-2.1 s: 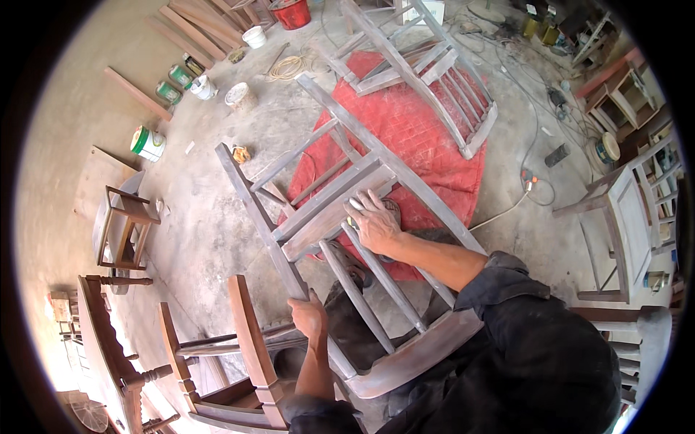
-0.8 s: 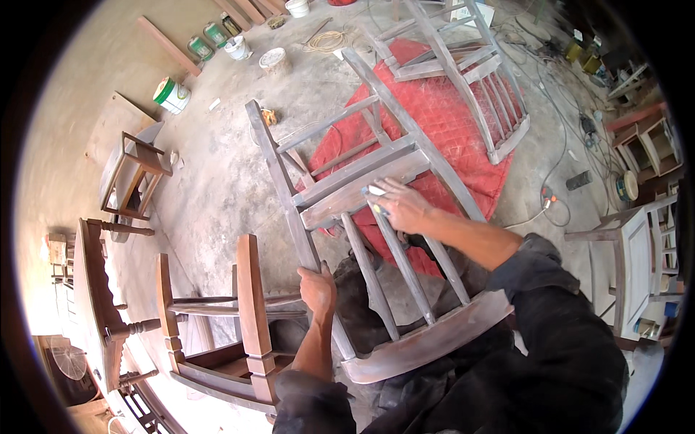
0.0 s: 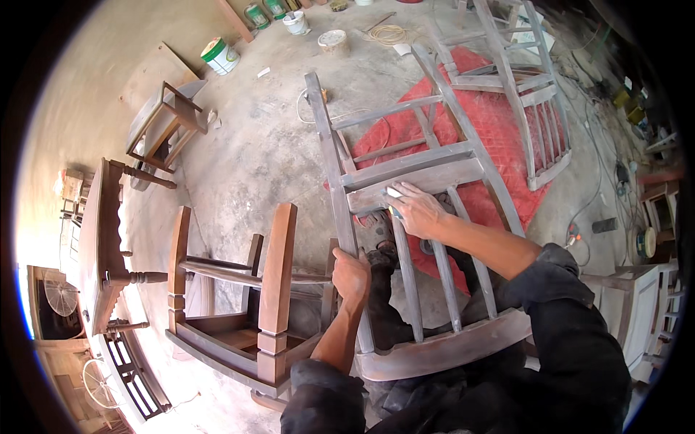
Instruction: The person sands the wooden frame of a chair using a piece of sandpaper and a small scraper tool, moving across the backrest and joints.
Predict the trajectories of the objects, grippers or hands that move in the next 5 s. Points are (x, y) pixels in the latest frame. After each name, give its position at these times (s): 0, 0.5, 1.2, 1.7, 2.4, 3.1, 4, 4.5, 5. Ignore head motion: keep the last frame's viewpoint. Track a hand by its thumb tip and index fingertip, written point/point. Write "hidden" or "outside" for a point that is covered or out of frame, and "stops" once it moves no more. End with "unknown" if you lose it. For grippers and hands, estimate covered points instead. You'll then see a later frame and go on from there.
blue sandpaper: (392, 206) (360, 201) (362, 202) (366, 214) (364, 217) (412, 213) (437, 192) (460, 171) (467, 170)
small yellow-ended tool: hidden hidden (364, 207) hidden hidden hidden (434, 190) (457, 176) (466, 181)
right hand: (392, 213)/(383, 193) (364, 211)/(358, 192) (372, 211)/(362, 191) (375, 217)/(368, 196) (381, 219)/(366, 202) (422, 209)/(404, 198) (437, 193)/(430, 179) (449, 183)/(448, 168) (455, 180)/(455, 165)

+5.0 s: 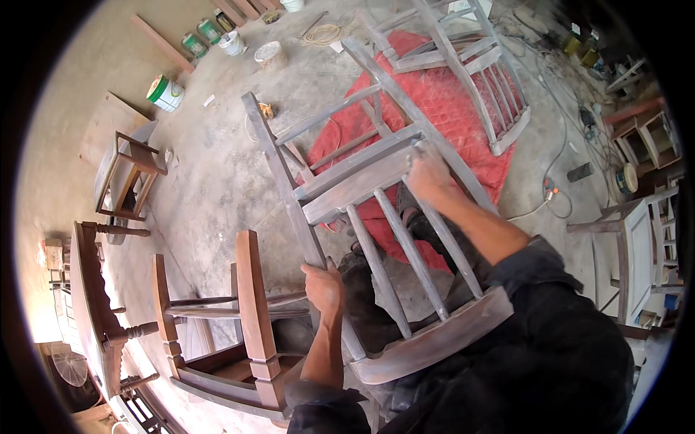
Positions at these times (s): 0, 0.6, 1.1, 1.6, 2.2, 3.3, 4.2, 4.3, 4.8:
blue sandpaper: (414, 155) (427, 161) (436, 170) (420, 169) (428, 158) (511, 263) (495, 302) (455, 311) (495, 295)
small yellow-ended tool: (415, 166) (428, 169) hidden hidden hidden (508, 279) (494, 310) (459, 330) (500, 315)
left hand: (327, 262)/(309, 272) (326, 261)/(309, 272) (326, 260)/(308, 271) (323, 259)/(304, 272) (322, 256)/(303, 270) (314, 249)/(295, 258) (337, 292)/(321, 296) stops
right hand: (404, 169)/(401, 153) (434, 165)/(427, 151) (443, 174)/(434, 156) (425, 178)/(421, 159) (428, 175)/(421, 157) (511, 286)/(518, 264) (499, 308)/(494, 289) (476, 323)/(464, 309) (493, 318)/(484, 304)

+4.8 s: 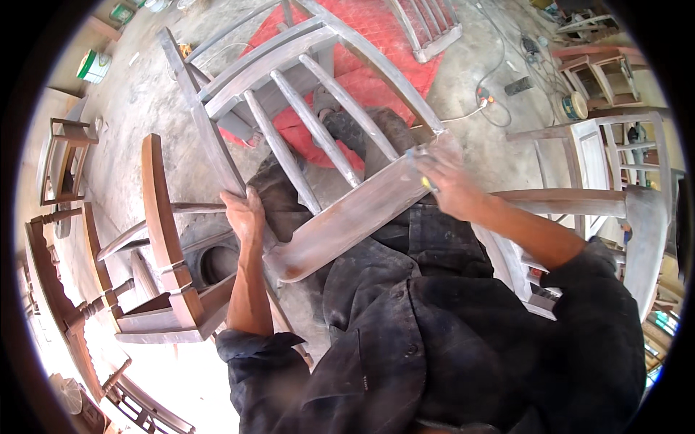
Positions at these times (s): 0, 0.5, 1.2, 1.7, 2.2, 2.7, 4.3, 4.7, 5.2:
blue sandpaper: (417, 161) (420, 170) (422, 182) (429, 190) (429, 196) (330, 287) (331, 252) (321, 263) (330, 242)
small yellow-ended tool: (427, 183) (434, 177) (422, 206) (427, 205) hidden hidden hidden hidden hidden
left hand: (249, 186)/(234, 194) (250, 187)/(235, 193) (242, 188)/(225, 193) (244, 187)/(226, 193) (246, 186)/(230, 193) (256, 177)/(242, 186) (263, 178)/(244, 185) (263, 177)/(243, 181) (260, 183)/(239, 185)
right hand: (420, 190)/(404, 170) (437, 190)/(436, 160) (430, 201)/(431, 171) (435, 205)/(434, 176) (443, 211)/(416, 193) (340, 275)/(317, 266) (335, 256)/(310, 245) (325, 256)/(296, 245) (344, 242)/(317, 229)

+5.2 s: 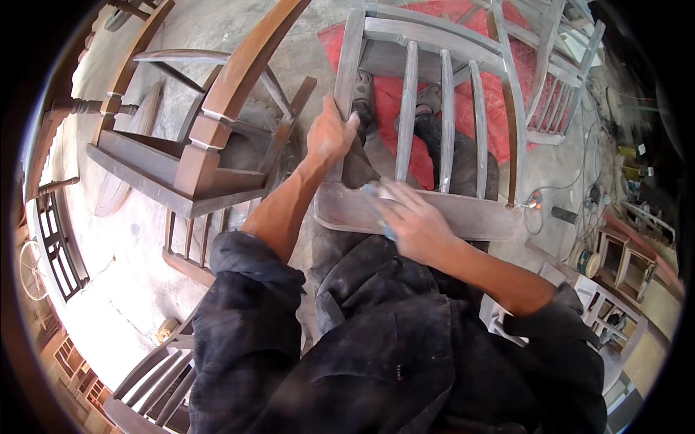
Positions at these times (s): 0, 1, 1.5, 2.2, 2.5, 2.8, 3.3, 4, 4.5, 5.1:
grey sanded wooden chair: (437, 60) (443, 65) (435, 65) (441, 69) (443, 64) (458, 60) (483, 62) (442, 52) stops
blue sandpaper: (382, 217) (327, 209) (438, 253) (404, 247) (354, 240) (509, 233) (412, 226) (382, 219) (434, 228) (429, 243)
small yellow-ended tool: hidden hidden hidden hidden hidden (503, 243) (506, 230) (514, 197) stops
left hand: (355, 115)/(333, 100) (359, 116)/(336, 104) (355, 112)/(331, 98) (350, 114)/(328, 96) (349, 111)/(326, 95) (381, 158)/(389, 118) (379, 236)/(420, 211) (365, 226)/(397, 201) (413, 225)/(447, 211) (411, 242)/(446, 226)
right hand: (393, 226)/(382, 197) (352, 243)/(331, 215) (436, 259)/(423, 233) (409, 244)/(402, 223) (373, 236)/(365, 213) (497, 250)/(504, 228) (501, 232)/(508, 217) (513, 199)/(502, 202) (515, 196)/(499, 202) (509, 190)/(496, 200)

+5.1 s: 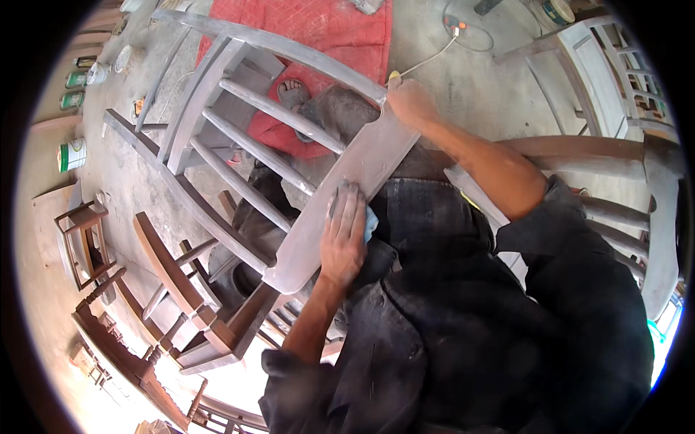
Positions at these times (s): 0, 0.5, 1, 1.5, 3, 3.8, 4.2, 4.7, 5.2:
blue sandpaper: (367, 222) (354, 236) (388, 192) (379, 209) (398, 123) (314, 156) (314, 158) (312, 158) (289, 152)
yellow-handled scraper knife: (469, 201) (469, 201) (469, 201) (469, 201) (460, 183) (410, 118) (406, 115) (404, 114) (396, 110)
small yellow-ended tool: (394, 77) (398, 83) (396, 82) (396, 85) hidden hidden hidden hidden (411, 134)
left hand: (357, 236)/(361, 198) (346, 240)/(347, 211) (371, 200)/(376, 169) (364, 215)/(375, 180) (394, 132)/(390, 107) (318, 159)/(307, 140) stops
right hand: (386, 85)/(397, 99) (396, 83)/(399, 96) (394, 83)/(397, 94) (395, 86)/(398, 98) (461, 201)/(461, 185) (431, 139)/(411, 121) (432, 138)/(410, 119) (429, 135)/(407, 117) (420, 138)/(399, 113)

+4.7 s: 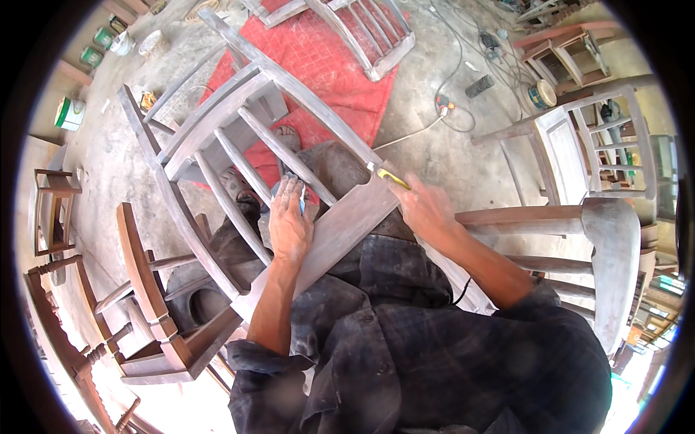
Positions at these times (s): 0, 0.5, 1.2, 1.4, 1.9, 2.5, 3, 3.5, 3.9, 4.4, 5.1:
blue sandpaper: (302, 201) (284, 190) (349, 170) (344, 166) (321, 128) (372, 155) (373, 166) (358, 226) (355, 258) (368, 259) (358, 263)
yellow-handled scraper knife: (391, 178) (386, 173) (398, 218) (398, 220) (397, 219) (395, 213) (410, 210) (368, 244) (345, 269) (337, 263) (315, 252)
small yellow-ended tool: hidden (393, 196) (396, 234) (395, 234) (394, 233) (393, 230) (404, 228) (386, 259) (369, 243) (370, 239) (356, 280)
left hand: (307, 202)/(299, 182) (306, 204)/(303, 180) (333, 190)/(355, 169) (332, 192)/(353, 170) (338, 159)/(347, 139) (384, 180)/(382, 166) (387, 184)/(383, 166) (376, 243)/(366, 222) (333, 246)/(352, 243) (347, 248)/(339, 240) (332, 246)/(341, 250)
right hand: (407, 198)/(391, 180) (399, 200)/(387, 176) (397, 236)/(398, 212) (394, 238)/(397, 214) (395, 236)/(397, 216) (395, 231)/(398, 215) (406, 230)/(406, 215) (386, 257)/(380, 243) (365, 246)/(356, 234) (369, 241)/(364, 235) (358, 274)/(338, 235)

